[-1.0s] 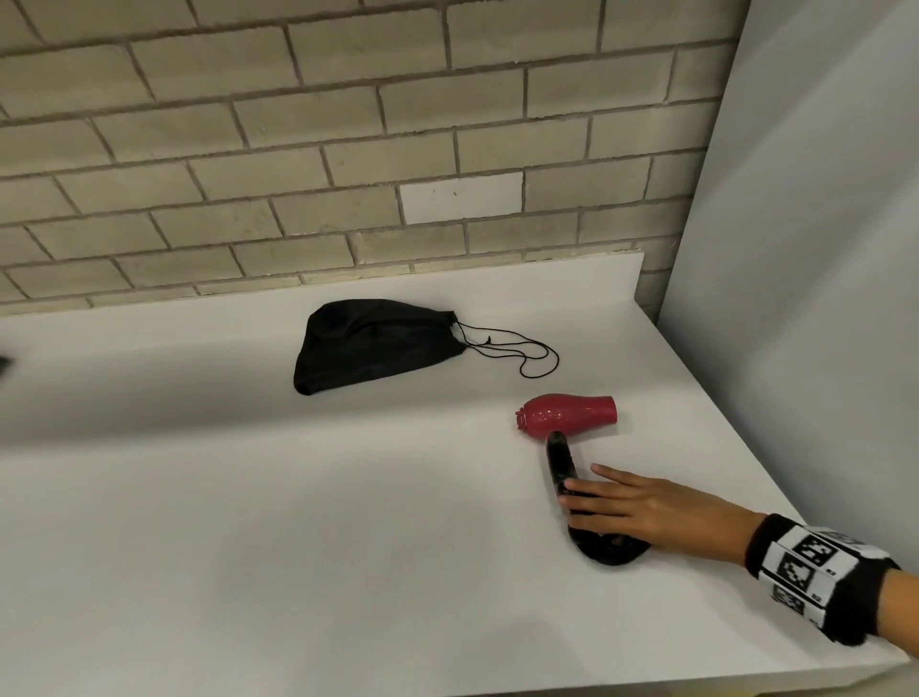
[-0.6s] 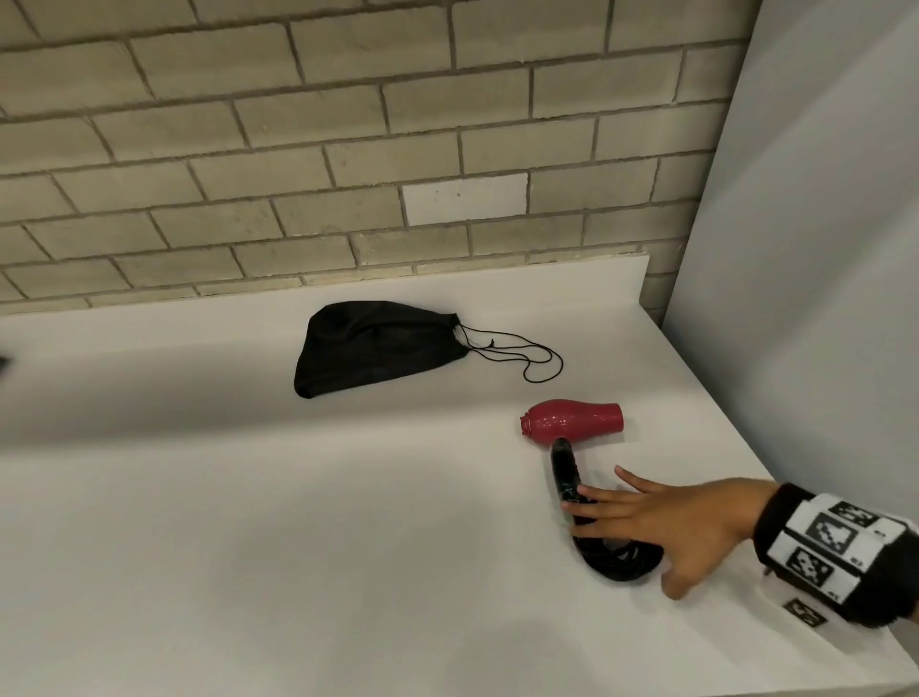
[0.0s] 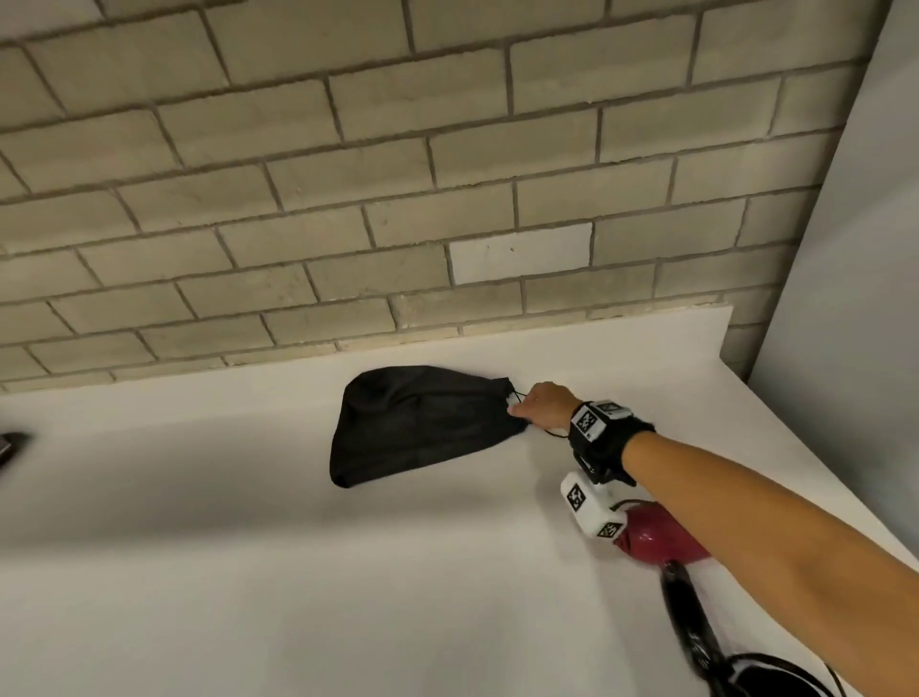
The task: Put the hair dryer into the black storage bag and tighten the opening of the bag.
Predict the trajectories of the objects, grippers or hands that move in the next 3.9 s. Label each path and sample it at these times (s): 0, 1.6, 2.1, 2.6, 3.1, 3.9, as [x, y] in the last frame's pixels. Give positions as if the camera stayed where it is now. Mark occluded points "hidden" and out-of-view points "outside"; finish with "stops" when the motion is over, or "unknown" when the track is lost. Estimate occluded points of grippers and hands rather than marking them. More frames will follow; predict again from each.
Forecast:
red hair dryer with black handle and cord: [672, 563] [672, 563] [672, 563] [672, 563] [672, 554] [625, 668]

